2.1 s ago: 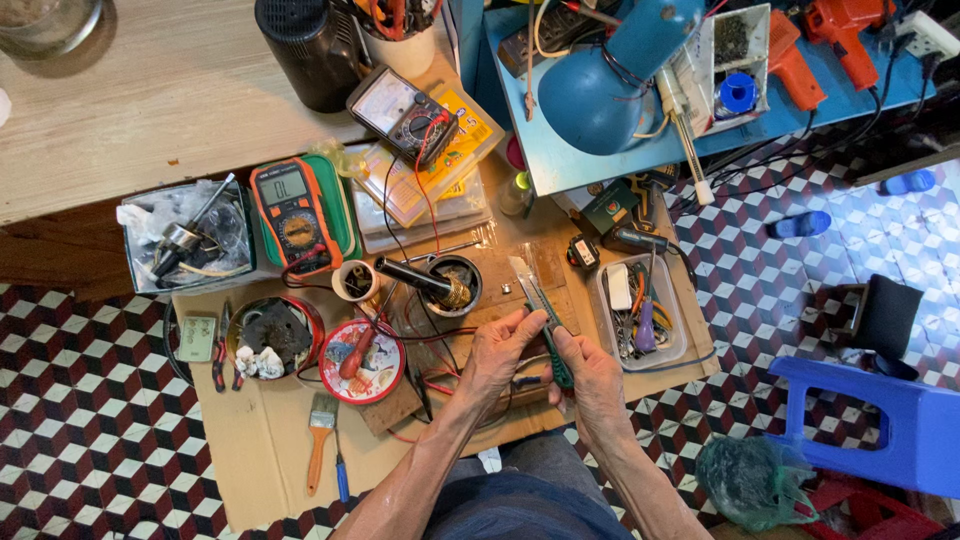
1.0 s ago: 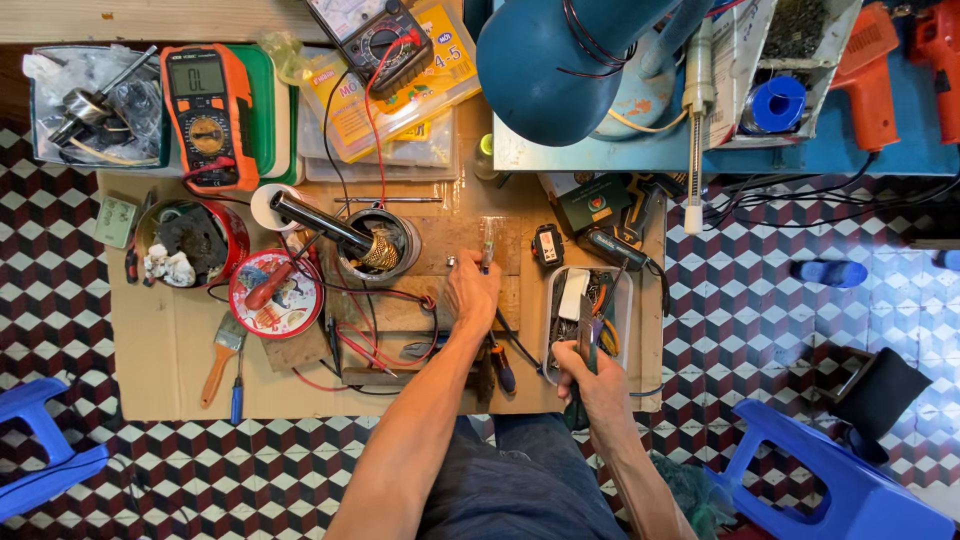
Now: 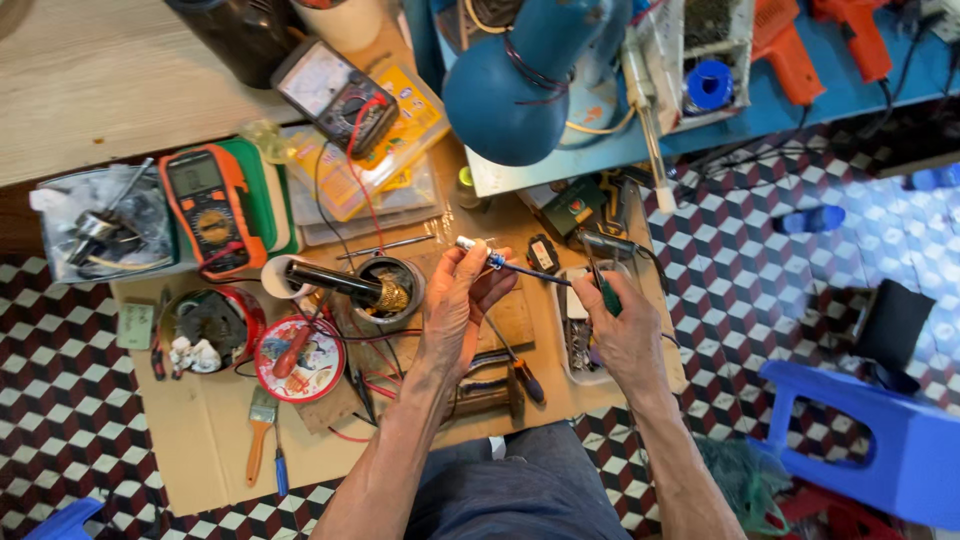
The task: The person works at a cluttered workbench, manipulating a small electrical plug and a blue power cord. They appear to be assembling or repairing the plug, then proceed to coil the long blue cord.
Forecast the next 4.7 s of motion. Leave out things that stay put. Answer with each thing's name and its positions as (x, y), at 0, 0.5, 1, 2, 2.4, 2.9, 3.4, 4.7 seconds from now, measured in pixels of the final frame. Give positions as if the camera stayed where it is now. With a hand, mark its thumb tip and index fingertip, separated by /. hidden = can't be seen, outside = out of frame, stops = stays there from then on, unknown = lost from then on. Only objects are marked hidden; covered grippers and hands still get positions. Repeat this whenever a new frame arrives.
green-handled utility knife: (609, 297) (544, 227) (531, 218) (524, 227) (525, 232) (530, 252) (527, 247) (533, 257)
blue cord with metal plug: (558, 280) (500, 226) (488, 214) (493, 258) (498, 275) stops
left hand: (474, 254)/(478, 254) (428, 189)/(436, 193) (428, 175)/(440, 182) (472, 213)/(480, 206) (485, 226)/(485, 217) (488, 228)/(489, 222) (491, 231)/(491, 227) (488, 238)/(493, 227)
right hand: (581, 286)/(583, 292) (513, 226)/(516, 244) (503, 218)/(502, 225) (501, 222)/(499, 207) (496, 228)/(492, 204) (510, 225)/(502, 212) (495, 239)/(491, 209) (503, 250)/(502, 229)

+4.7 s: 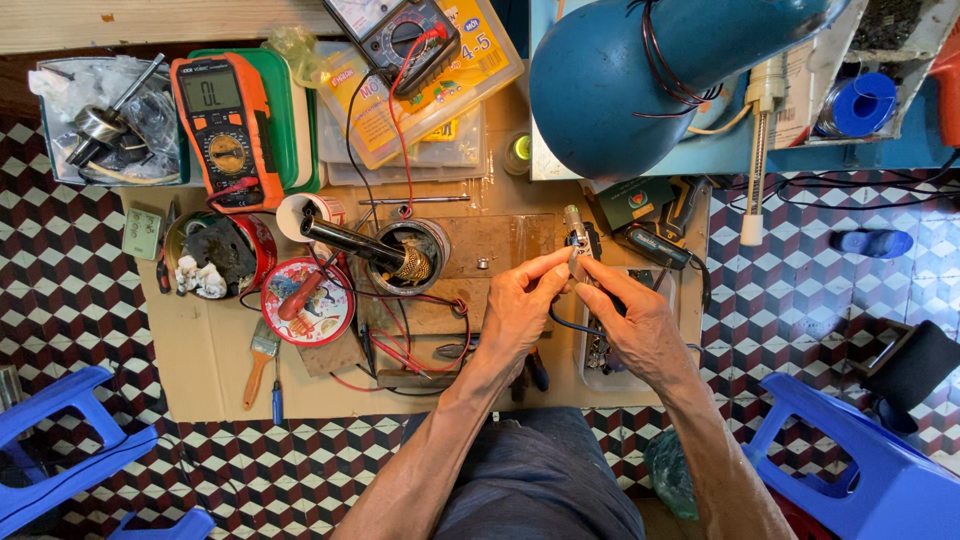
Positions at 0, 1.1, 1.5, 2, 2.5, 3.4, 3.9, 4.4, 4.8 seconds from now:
left hand: (566, 271)/(573, 252) (575, 279)/(576, 260) (576, 283)/(576, 261) (569, 281)/(569, 262) (569, 280)/(571, 263) (571, 286)/(574, 274) (572, 286)/(575, 273) (571, 286)/(571, 270) (569, 282)/(570, 267)

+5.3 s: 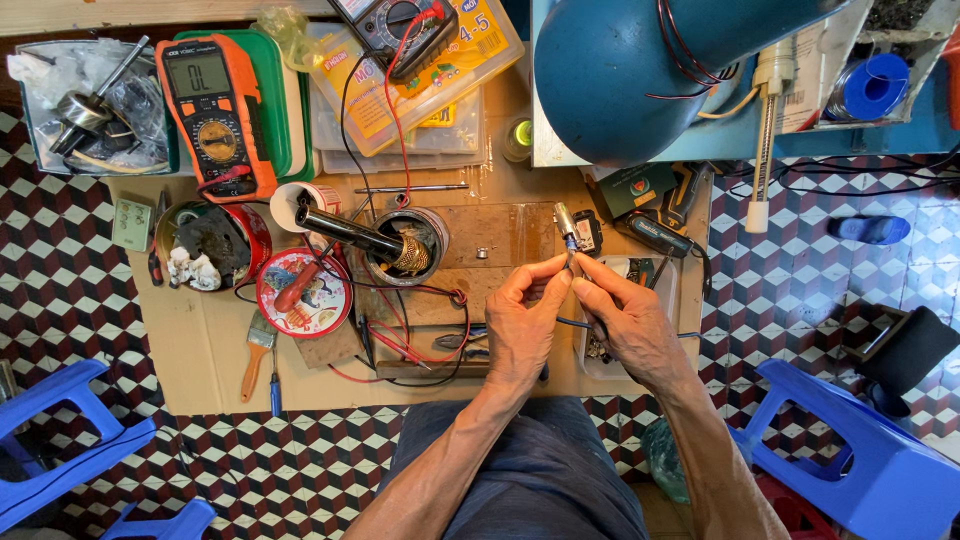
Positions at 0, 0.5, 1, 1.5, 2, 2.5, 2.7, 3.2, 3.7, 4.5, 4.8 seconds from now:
green-handled utility knife: (612, 306) (611, 306) (608, 306) (612, 306) (614, 307) (616, 310) (617, 331) (627, 337) (623, 339) (613, 315) (615, 316)
blue cord with metal plug: (570, 322) (567, 326) (566, 324) (566, 323) (566, 323) (567, 320) (566, 320) (568, 324) (564, 332) (565, 341) (568, 350)
left hand: (565, 276)/(565, 259) (557, 274)/(561, 257) (555, 277)/(560, 261) (560, 274)/(567, 255) (558, 270)/(567, 256) (562, 278)/(566, 261) (565, 280)/(566, 264) (567, 282)/(573, 271) (560, 285)/(568, 274) (544, 282)/(561, 280) (549, 290)/(563, 292)
right hand: (583, 284)/(576, 256) (577, 290)/(570, 258) (571, 289)/(567, 250) (578, 291)/(576, 255) (582, 296)/(578, 262) (583, 302)/(578, 264) (589, 295)/(574, 271) (610, 287)/(572, 278) (600, 292)/(570, 279) (576, 304)/(573, 273) (581, 308)/(575, 277)

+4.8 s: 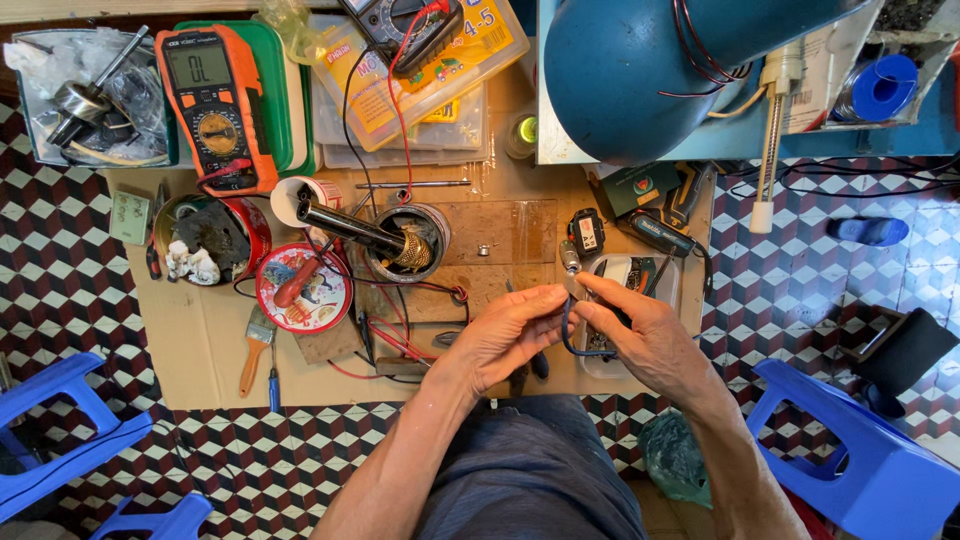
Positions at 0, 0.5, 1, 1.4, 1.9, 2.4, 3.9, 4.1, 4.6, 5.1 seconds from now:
green-handled utility knife: (619, 316) (617, 320) (607, 327) (605, 331) (605, 337) (604, 331) (620, 316) stops
blue cord with metal plug: (571, 349) (569, 337) (565, 337) (564, 336) (566, 334) (568, 337) (568, 325) stops

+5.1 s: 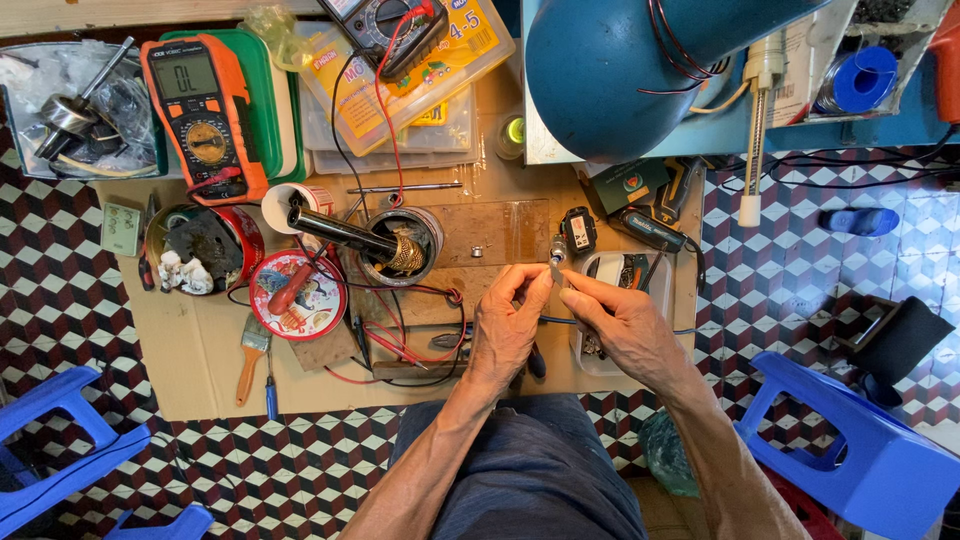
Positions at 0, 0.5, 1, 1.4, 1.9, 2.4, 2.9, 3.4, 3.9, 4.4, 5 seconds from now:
green-handled utility knife: (605, 310) (597, 306) (599, 305) (602, 309) (606, 309) (609, 309) (611, 312) (611, 312) (599, 323) (594, 349) (588, 345)
right hand: (571, 296)/(562, 274) (559, 290)/(555, 263) (564, 290)/(558, 270) (566, 298)/(562, 265) (573, 300)/(571, 266) (577, 296)/(573, 271) (579, 302)/(575, 269) (580, 304)/(573, 272) (571, 302)/(571, 267) (577, 297)/(567, 269) (591, 292)/(564, 261)

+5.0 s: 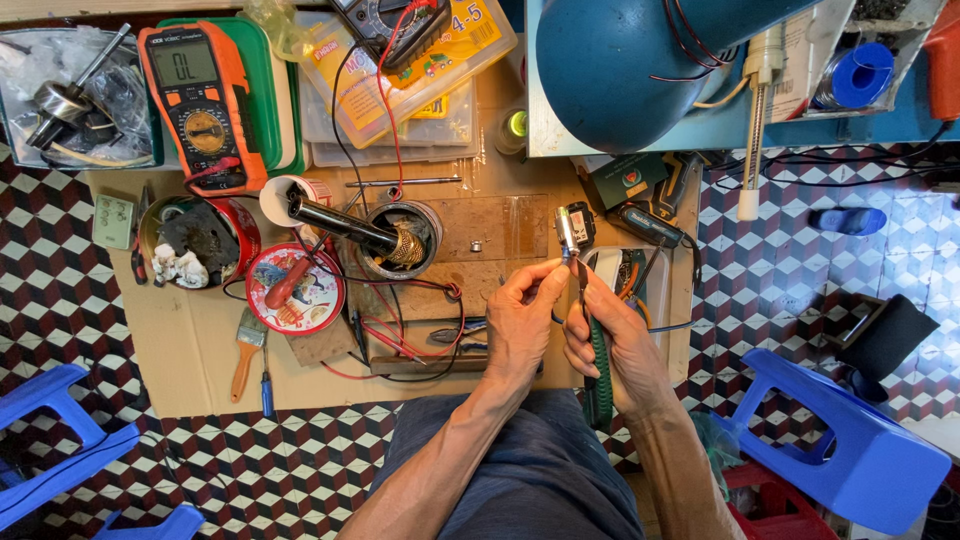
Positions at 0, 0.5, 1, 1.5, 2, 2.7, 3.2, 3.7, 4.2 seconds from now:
green-handled utility knife: (595, 342) (590, 342) (591, 343) (590, 339) (573, 302) (525, 260) stops
blue cord with metal plug: (558, 320) (559, 320) (560, 320) (556, 314) (549, 313) (568, 340) (573, 341) (576, 340) (599, 345)
left hand: (560, 274)/(562, 265) (563, 275)/(558, 263) (563, 275)/(559, 262) (554, 275)/(560, 263) (508, 283)/(522, 272) (570, 302)/(572, 287) (580, 294)/(581, 287) (583, 298)/(581, 285) (609, 303)/(606, 299)
right hand: (597, 290)/(569, 259) (589, 289)/(565, 259) (587, 289)/(567, 258) (590, 291)/(565, 260) (558, 264)/(542, 260) (602, 248)/(591, 232) (614, 258)/(606, 247) (616, 256)/(607, 249) (641, 260)/(634, 254)

